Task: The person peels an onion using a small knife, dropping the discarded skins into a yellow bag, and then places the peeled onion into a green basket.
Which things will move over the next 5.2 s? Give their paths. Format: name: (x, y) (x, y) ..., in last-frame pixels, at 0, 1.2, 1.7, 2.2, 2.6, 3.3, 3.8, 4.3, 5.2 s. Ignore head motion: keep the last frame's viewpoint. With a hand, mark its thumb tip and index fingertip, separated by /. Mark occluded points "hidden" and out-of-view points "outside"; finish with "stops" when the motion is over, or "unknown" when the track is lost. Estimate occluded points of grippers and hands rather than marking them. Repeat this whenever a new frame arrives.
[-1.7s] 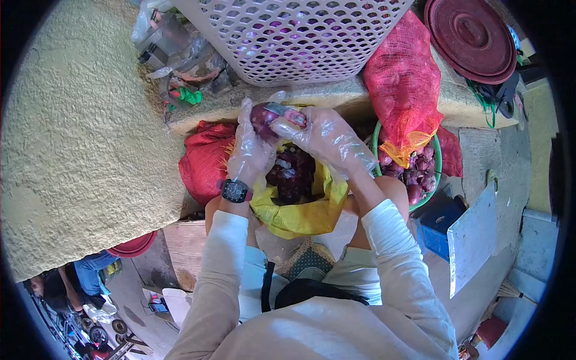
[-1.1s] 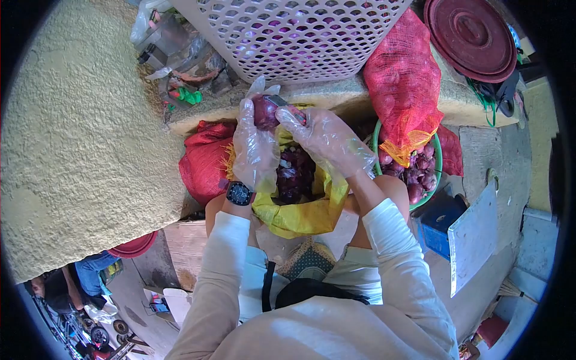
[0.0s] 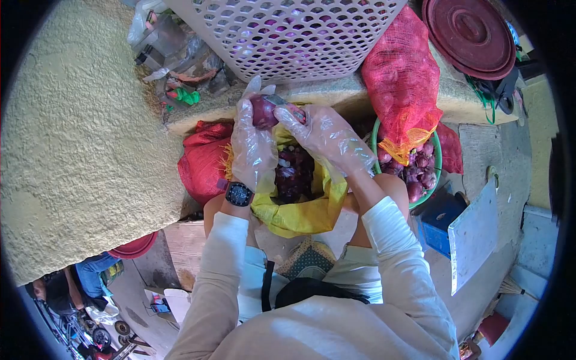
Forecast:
red onion: (262, 112) (242, 110) (243, 110) (250, 113) (265, 116) stops
small pink-handled knife: (290, 108) (277, 94) (281, 96) (288, 93) (289, 112) (287, 114) (290, 123) (288, 114) (289, 111)
left hand: (240, 100)/(259, 85) (215, 100)/(239, 84) (215, 101)/(239, 86) (229, 99)/(250, 84) (243, 100)/(263, 89) (241, 100)/(263, 88) (238, 100)/(261, 89) stops
right hand: (280, 114)/(297, 125) (289, 109)/(283, 118) (289, 113)/(283, 111) (292, 107)/(292, 101) (273, 128)/(293, 125) (272, 124)/(292, 131) (270, 124)/(289, 141) (273, 125)/(290, 128) (274, 124)/(298, 127)

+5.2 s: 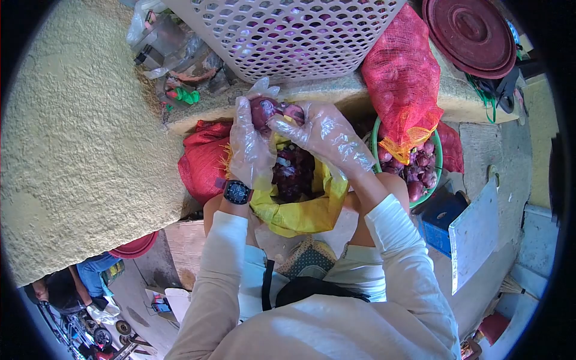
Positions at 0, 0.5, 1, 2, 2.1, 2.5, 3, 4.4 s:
red onion: (264, 113) (262, 114) (263, 117) (261, 118) (262, 118) (267, 122) stops
small pink-handled knife: (289, 110) (289, 111) (288, 116) (289, 129) (288, 118) (288, 120) (289, 126) (287, 119)
left hand: (236, 99)/(261, 86) (235, 98)/(263, 86) (232, 98)/(266, 99) (234, 103)/(262, 98) (236, 99)/(269, 96) (236, 98)/(275, 105) (244, 96)/(275, 109) (247, 99)/(278, 99)
right hand: (274, 123)/(298, 126) (274, 128)/(294, 124) (273, 135)/(290, 122) (273, 138)/(282, 128) (276, 136)/(288, 122) (274, 140)/(295, 122) (274, 147)/(299, 133) (273, 143)/(291, 126)

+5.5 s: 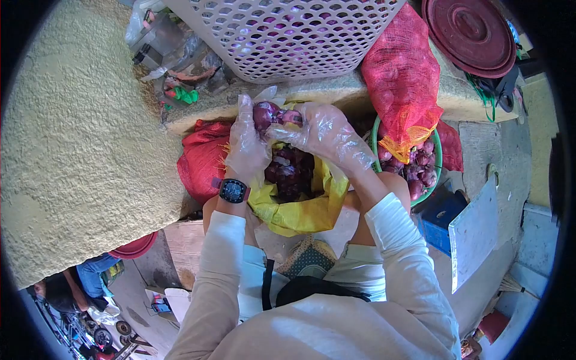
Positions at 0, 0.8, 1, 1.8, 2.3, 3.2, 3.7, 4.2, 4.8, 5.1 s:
red onion: (266, 117) (266, 117) (266, 117) (255, 118) (257, 117) (263, 118) (263, 119) (250, 114) (267, 115) (263, 116)
small pink-handled knife: (287, 116) (286, 119) (286, 121) (286, 146) (290, 135) (286, 117) (285, 126) (288, 140) (291, 117) (286, 135)
left hand: (251, 99)/(272, 93) (239, 97)/(269, 95) (239, 97)/(268, 95) (230, 99)/(261, 97) (243, 101)/(259, 93) (268, 113)/(257, 97) (236, 100)/(257, 92) (222, 100)/(252, 89) (249, 95)/(273, 92) (251, 99)/(266, 97)
right hand: (272, 135)/(293, 124) (273, 129)/(288, 132) (272, 131)/(290, 133) (274, 161)/(294, 148) (279, 154)/(300, 138) (269, 135)/(292, 131) (268, 132)/(286, 138) (277, 154)/(297, 145) (275, 129)/(292, 119) (274, 149)/(292, 142)

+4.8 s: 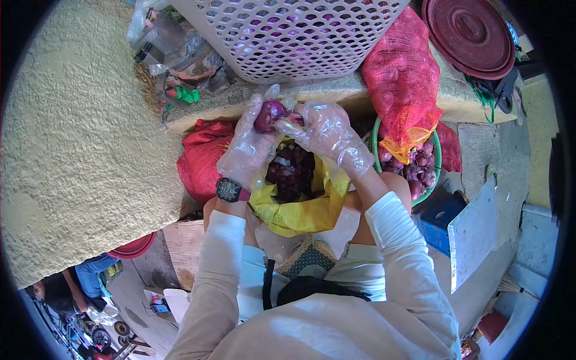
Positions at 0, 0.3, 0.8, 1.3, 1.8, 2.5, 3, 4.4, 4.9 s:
red onion: (269, 115) (265, 116) (254, 113) (257, 120) (261, 117) (262, 117) (259, 119) (268, 121) (268, 123)
small pink-handled knife: (293, 117) (288, 135) (291, 140) (288, 118) (285, 117) (284, 126) (289, 145) (289, 123) (288, 142)
left hand: (251, 95)/(275, 92) (253, 99)/(268, 97) (229, 97)/(259, 94) (239, 102)/(259, 94) (237, 97)/(257, 92) (236, 100)/(257, 92) (233, 97)/(258, 92) (238, 97)/(266, 98) (240, 100)/(268, 99)
right hand: (277, 129)/(294, 119) (276, 149)/(293, 142) (279, 154)/(306, 142) (273, 145)/(294, 128) (269, 134)/(294, 133) (269, 136)/(285, 138) (280, 160)/(292, 147) (273, 136)/(293, 136) (278, 158)/(298, 147)

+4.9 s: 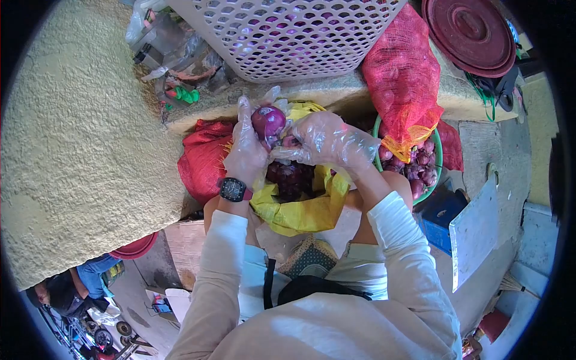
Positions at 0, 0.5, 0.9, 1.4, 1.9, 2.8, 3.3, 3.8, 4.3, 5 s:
red onion: (268, 122) (264, 125) (267, 123) (257, 117) (263, 118) (267, 119) (271, 122) (259, 123) (246, 120) (258, 117)
small pink-handled knife: (288, 141) (287, 152) (292, 149) (290, 150) (288, 119) (288, 125) (292, 137) (282, 165) (288, 159) (284, 118)
left hand: (240, 99)/(268, 99) (233, 104)/(267, 102) (246, 101)/(265, 104) (238, 100)/(257, 92) (241, 100)/(265, 97) (244, 97)/(266, 96) (256, 100)/(276, 102) (243, 100)/(262, 102) (229, 103)/(246, 94) (237, 100)/(257, 92)
right hand: (278, 158)/(298, 146) (281, 169)/(294, 151) (280, 168)/(293, 156) (281, 168)/(306, 152) (275, 142)/(292, 127) (272, 136)/(294, 138) (281, 153)/(295, 144) (277, 184)/(295, 164) (285, 178)/(304, 157) (268, 132)/(280, 134)

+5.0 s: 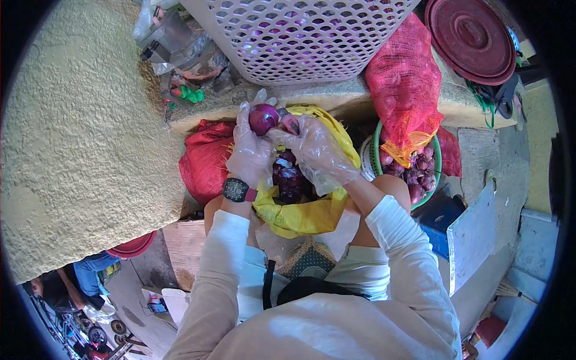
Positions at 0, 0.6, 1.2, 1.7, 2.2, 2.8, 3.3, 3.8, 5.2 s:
red onion: (263, 119) (260, 123) (255, 113) (271, 121) (272, 117) (273, 117) (275, 118) (277, 122) (277, 130)
small pink-handled knife: (289, 121) (298, 120) (294, 133) (294, 117) (292, 118) (295, 120) (295, 118) (295, 128) (299, 113)
left hand: (243, 101)/(263, 94) (243, 105)/(249, 96) (238, 101)/(248, 93) (255, 100)/(281, 97) (249, 100)/(269, 96) (253, 101)/(273, 98) (253, 100)/(274, 96) (259, 102)/(278, 99) (267, 107)/(279, 109)
right hand: (274, 133)/(285, 137) (280, 139)/(290, 137) (283, 152)/(305, 147) (282, 138)/(296, 121) (281, 129)/(295, 133) (281, 132)/(300, 136) (281, 129)/(298, 130) (283, 133)/(296, 137) (287, 126)/(292, 126)

